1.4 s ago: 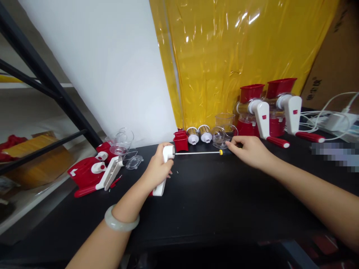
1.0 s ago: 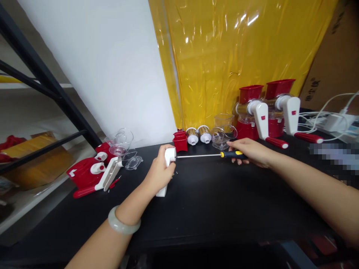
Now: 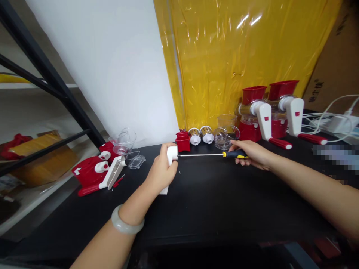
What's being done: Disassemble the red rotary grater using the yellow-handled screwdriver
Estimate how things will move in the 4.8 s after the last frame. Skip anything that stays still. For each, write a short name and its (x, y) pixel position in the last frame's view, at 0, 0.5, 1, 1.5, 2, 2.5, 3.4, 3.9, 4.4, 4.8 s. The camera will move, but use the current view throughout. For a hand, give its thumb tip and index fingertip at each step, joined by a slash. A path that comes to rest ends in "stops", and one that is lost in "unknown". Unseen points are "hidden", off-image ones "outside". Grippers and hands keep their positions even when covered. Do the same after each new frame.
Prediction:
yellow and black screwdriver: (224, 154) (225, 153) (224, 156) (225, 152) (223, 151) (223, 151) (223, 148) (221, 145) (219, 144) (221, 146)
white crank arm with red grip: (168, 170) (165, 177) (170, 167) (167, 176) (169, 170) (166, 175) (168, 171) (167, 176) stops
right hand: (229, 141)/(231, 152) (237, 149)/(245, 155) (227, 142)/(232, 154) (237, 145)/(244, 150) (232, 136)/(234, 149) (239, 145)/(243, 150) (234, 134)/(239, 145) (236, 137)/(238, 135) (236, 136)/(238, 136) (241, 130)/(239, 140)

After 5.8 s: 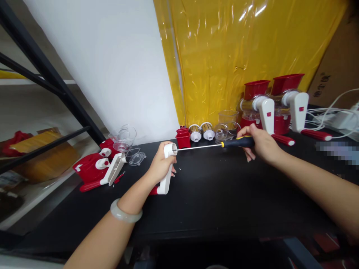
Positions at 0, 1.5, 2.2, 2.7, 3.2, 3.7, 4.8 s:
right hand: (245, 126)/(241, 138) (253, 127)/(245, 130) (235, 138)/(234, 138) (235, 133)/(234, 139) (244, 125)/(239, 133) (251, 122)/(243, 133) (245, 125)/(238, 135)

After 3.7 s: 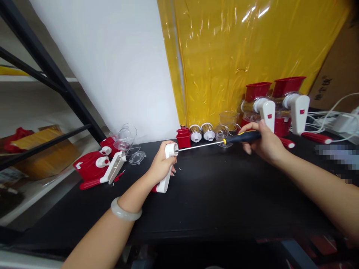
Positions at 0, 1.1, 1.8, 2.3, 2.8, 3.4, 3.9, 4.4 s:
yellow and black screwdriver: (225, 141) (223, 142) (225, 141) (223, 143) (217, 147) (218, 152) (222, 158) (222, 158)
white crank arm with red grip: (167, 170) (166, 169) (167, 169) (166, 168) (166, 166) (168, 163) (169, 163) (168, 158)
small metal screw: hidden hidden (180, 156) (182, 169) stops
left hand: (174, 163)/(174, 146) (173, 160)/(172, 143) (174, 161)/(174, 144) (175, 161)/(175, 144) (171, 144)/(174, 141) (168, 144)/(175, 142) (165, 154)/(173, 141) (172, 158)/(171, 141)
right hand: (251, 122)/(243, 133) (245, 125)/(238, 136) (242, 128)/(244, 132) (235, 133)/(239, 136) (227, 146)/(227, 143) (227, 156)/(223, 151) (185, 150)/(187, 158) (172, 150)/(179, 159)

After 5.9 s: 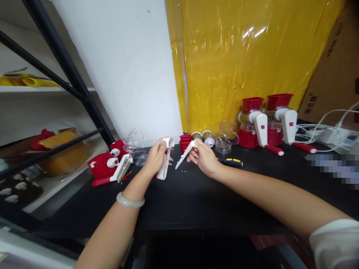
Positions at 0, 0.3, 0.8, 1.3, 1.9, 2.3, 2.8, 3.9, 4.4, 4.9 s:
white crank arm with red grip: (165, 160) (170, 169) (171, 175) (171, 175) (171, 175) (171, 175) (172, 174) (182, 161) (181, 161) (181, 158)
white crank cover strip: (186, 153) (192, 153) (191, 158) (179, 152) (127, 169) (128, 174) (132, 173) stops
left hand: (166, 141)/(170, 143) (180, 149)/(179, 156) (182, 154)/(181, 151) (180, 156)/(174, 156) (133, 167)/(126, 170) (135, 164)/(127, 163) (175, 174)/(171, 174) (188, 164)/(184, 164) (188, 165)/(184, 164) (183, 162)/(181, 161)
right hand: (192, 140)/(197, 150) (195, 138)/(202, 145) (192, 145)/(197, 150) (189, 144)/(189, 149) (182, 157)/(184, 158) (182, 158)/(185, 159) (184, 163)/(186, 162) (186, 162)/(188, 162) (186, 162)/(188, 163) (188, 165)/(188, 166)

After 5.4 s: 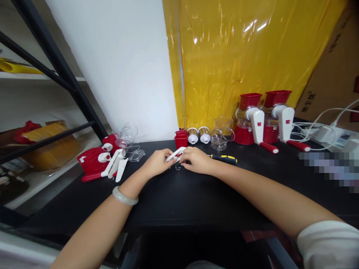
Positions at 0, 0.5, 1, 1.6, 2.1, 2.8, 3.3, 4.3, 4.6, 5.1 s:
white crank arm with red grip: (174, 155) (177, 156) (177, 157) (177, 160) (177, 161) (148, 162) (137, 167) (132, 163) stops
clear plastic grater housing: (222, 134) (222, 134) (222, 134) (222, 134) (222, 134) (222, 134) (222, 134) (217, 130) (204, 140) (195, 147)
left hand: (177, 160)/(174, 159) (180, 162)/(179, 159) (181, 164)/(183, 158) (180, 166)/(183, 161) (179, 169)/(183, 164) (151, 159)/(148, 156) (141, 165)/(139, 164) (172, 152)/(168, 140) (186, 164)/(184, 142) (191, 170)/(185, 137)
right hand: (183, 163)/(180, 163) (182, 157)/(180, 151) (182, 159)/(182, 154) (181, 160)/(181, 156) (181, 163)/(183, 160) (181, 158)/(179, 151) (190, 135)/(188, 135) (223, 102)/(224, 107) (203, 119)/(199, 128) unknown

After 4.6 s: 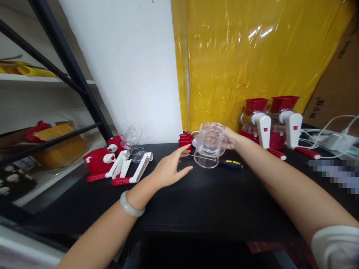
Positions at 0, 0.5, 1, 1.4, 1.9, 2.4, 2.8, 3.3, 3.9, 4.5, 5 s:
clear plastic grater housing: (210, 144) (202, 151) (187, 146) (177, 141) (181, 142) (181, 144) (182, 143) (181, 143) (171, 139) (164, 139) (159, 140)
left hand: (191, 168)/(189, 145) (196, 174)/(191, 141) (187, 164)/(182, 144) (170, 147)/(172, 146) (171, 144)/(173, 145) (159, 136)/(167, 135) (168, 143)/(167, 138) (167, 142)/(166, 138) (161, 139)/(178, 144) (162, 141)/(169, 138) (152, 139)/(167, 142)

